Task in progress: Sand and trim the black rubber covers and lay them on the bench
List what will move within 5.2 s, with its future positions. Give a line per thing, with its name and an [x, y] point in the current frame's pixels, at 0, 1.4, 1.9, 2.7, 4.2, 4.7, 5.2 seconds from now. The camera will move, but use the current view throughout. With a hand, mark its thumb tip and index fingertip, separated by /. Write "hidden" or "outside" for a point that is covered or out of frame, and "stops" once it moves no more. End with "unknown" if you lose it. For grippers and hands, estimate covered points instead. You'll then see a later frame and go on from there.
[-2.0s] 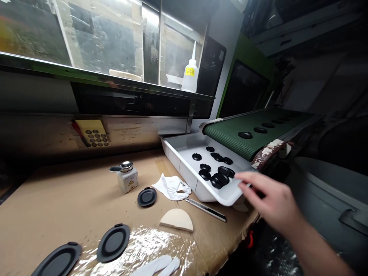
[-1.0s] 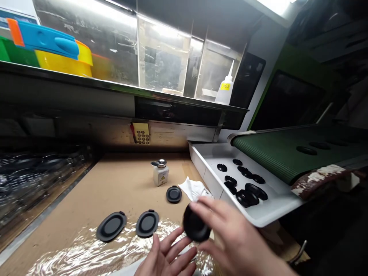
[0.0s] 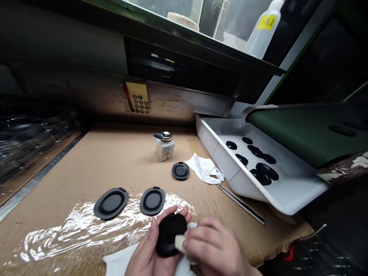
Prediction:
black oval rubber cover: [171, 235] [174, 236] [170, 242] [173, 234] [173, 239] [171, 238] [169, 238]
beige half-round sanding pad: [181, 243] [187, 247] [167, 220] [169, 242] [206, 210] [212, 211] [212, 211]
white wiping cloth: [205, 169] [205, 169] [205, 169] [205, 169] [205, 169] [197, 163] [176, 143]
right hand: [195, 250]/[186, 245] [196, 254]/[185, 252] [177, 228]/[166, 220] [177, 256]/[171, 241] [198, 189]/[196, 187] [186, 148]/[189, 146] [164, 133]/[168, 132]

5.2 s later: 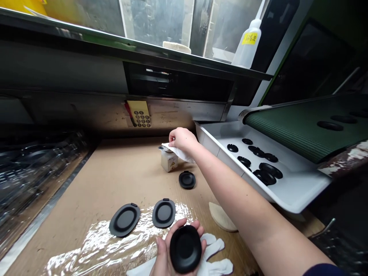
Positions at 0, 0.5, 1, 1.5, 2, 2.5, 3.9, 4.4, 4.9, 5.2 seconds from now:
black oval rubber cover: [186, 248] [186, 259] [188, 254] [189, 255] [188, 251] [189, 247] [183, 247] stops
white wiping cloth: [179, 153] [187, 256] [211, 217] [193, 243] [214, 183] [211, 178] stops
metal utility knife: [250, 212] [250, 212] [250, 212] [250, 212] [250, 212] [250, 212] [206, 230] [190, 234] [201, 229] [191, 239]
left hand: [161, 236]/[183, 222] [169, 235]/[182, 227] [173, 234]/[186, 226] [177, 231]/[185, 219] [176, 233]/[186, 223] [178, 235]/[185, 219] [171, 234]/[176, 222] [171, 234]/[177, 218] [171, 234]/[177, 218] [174, 235]/[177, 218]
right hand: [167, 145]/[171, 144] [177, 239]/[184, 238] [202, 203]/[205, 209] [185, 228]/[190, 229] [206, 172]/[211, 174] [199, 210]/[195, 191] [219, 236]/[210, 221] [204, 245]/[192, 224] [215, 237]/[204, 229] [206, 247]/[192, 231]

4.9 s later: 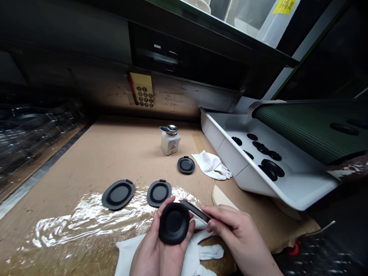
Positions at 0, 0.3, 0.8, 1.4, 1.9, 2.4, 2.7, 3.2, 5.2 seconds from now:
metal utility knife: [197, 212] [186, 219] [176, 219] [175, 219] [175, 225] [174, 224] [174, 224] [225, 190] [248, 197]
right hand: [210, 221]/[199, 212] [200, 229]/[187, 212] [192, 228]/[180, 213] [193, 228]/[180, 213] [192, 235]/[181, 219] [190, 235]/[179, 218] [190, 235]/[178, 218] [232, 194]/[226, 188] [163, 179]/[166, 181]

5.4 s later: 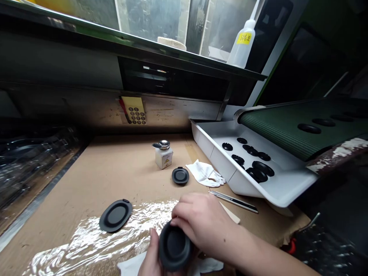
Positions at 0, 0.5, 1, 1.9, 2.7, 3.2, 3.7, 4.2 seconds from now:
black oval rubber cover: [175, 246] [178, 243] [180, 240] [181, 241] [179, 241] [182, 241] [178, 247] [181, 245]
beige half-round sanding pad: [231, 215] [217, 211] [190, 227] [191, 250] [189, 242] [192, 242] [175, 227] [211, 199]
right hand: [177, 213]/[179, 216] [221, 215]/[211, 200] [196, 240]/[185, 235] [197, 261]/[188, 258] [193, 248]/[185, 245] [199, 248]/[191, 242] [178, 241]/[171, 229] [214, 202]/[209, 196]

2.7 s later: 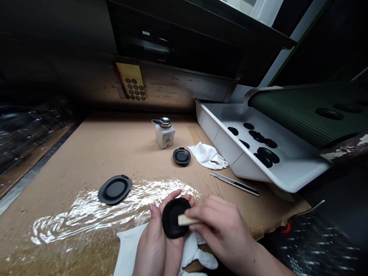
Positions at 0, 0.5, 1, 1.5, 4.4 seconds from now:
black oval rubber cover: [176, 218] [179, 218] [174, 223] [177, 220] [99, 184]
beige half-round sanding pad: [187, 220] [189, 220] [171, 205] [211, 180] [212, 201]
right hand: [190, 225]/[183, 222] [197, 225]/[188, 219] [175, 218]/[168, 206] [215, 183]/[209, 177] [216, 211]/[207, 191]

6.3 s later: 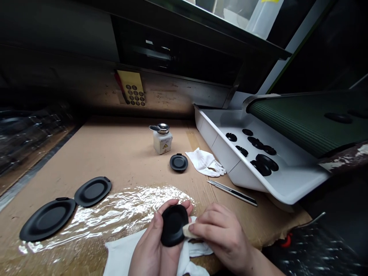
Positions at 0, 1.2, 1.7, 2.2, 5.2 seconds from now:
beige half-round sanding pad: [189, 230] [191, 223] [176, 237] [170, 214] [221, 208]
metal utility knife: [233, 192] [233, 192] [233, 192] [233, 192] [221, 231]
right hand: [197, 232]/[186, 230] [193, 230]/[185, 223] [187, 243]/[178, 235] [179, 224]/[171, 213] [245, 232]/[233, 239]

